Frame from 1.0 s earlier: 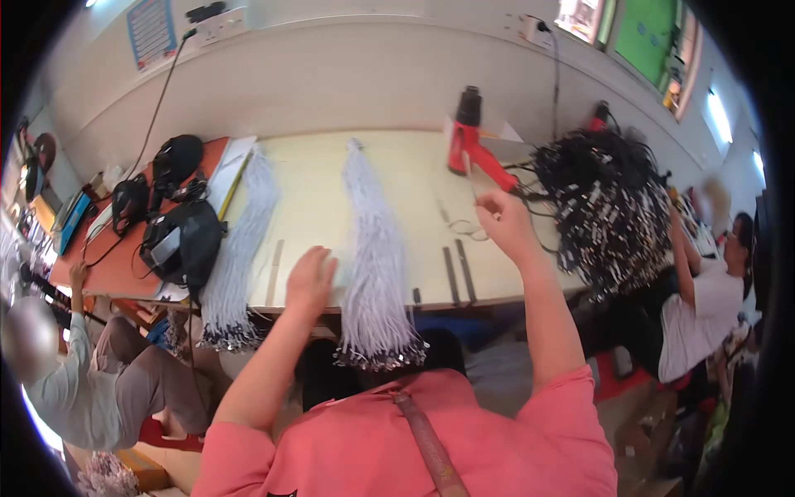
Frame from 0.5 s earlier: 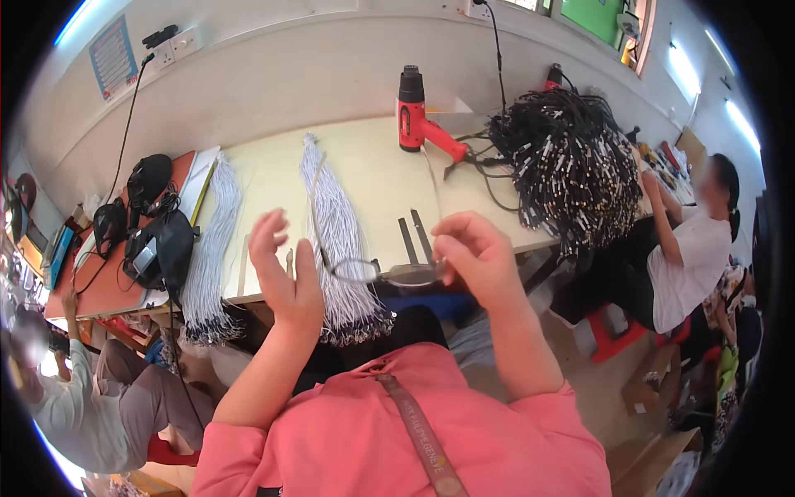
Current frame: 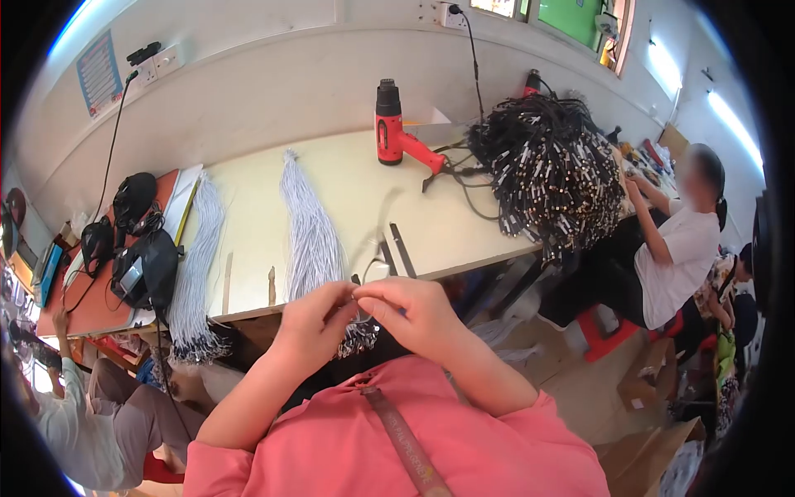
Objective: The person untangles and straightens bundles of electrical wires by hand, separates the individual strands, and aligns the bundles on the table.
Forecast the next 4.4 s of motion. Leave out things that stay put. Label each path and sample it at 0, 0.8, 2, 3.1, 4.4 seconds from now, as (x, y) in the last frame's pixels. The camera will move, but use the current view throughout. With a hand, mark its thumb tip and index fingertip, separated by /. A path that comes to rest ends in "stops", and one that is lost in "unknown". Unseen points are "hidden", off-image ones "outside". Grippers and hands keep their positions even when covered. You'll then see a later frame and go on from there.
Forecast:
thin-framed eyeglasses: (370, 271) (365, 354) (464, 410) hidden hidden
left hand: (350, 307)/(350, 289) (274, 387)/(274, 359) (173, 496)/(164, 471) (188, 483)/(187, 457) (187, 482)/(193, 459)
right hand: (371, 299)/(371, 294) (449, 371)/(446, 317) (569, 461)/(589, 425) (586, 439)/(584, 408) (600, 482)/(574, 462)

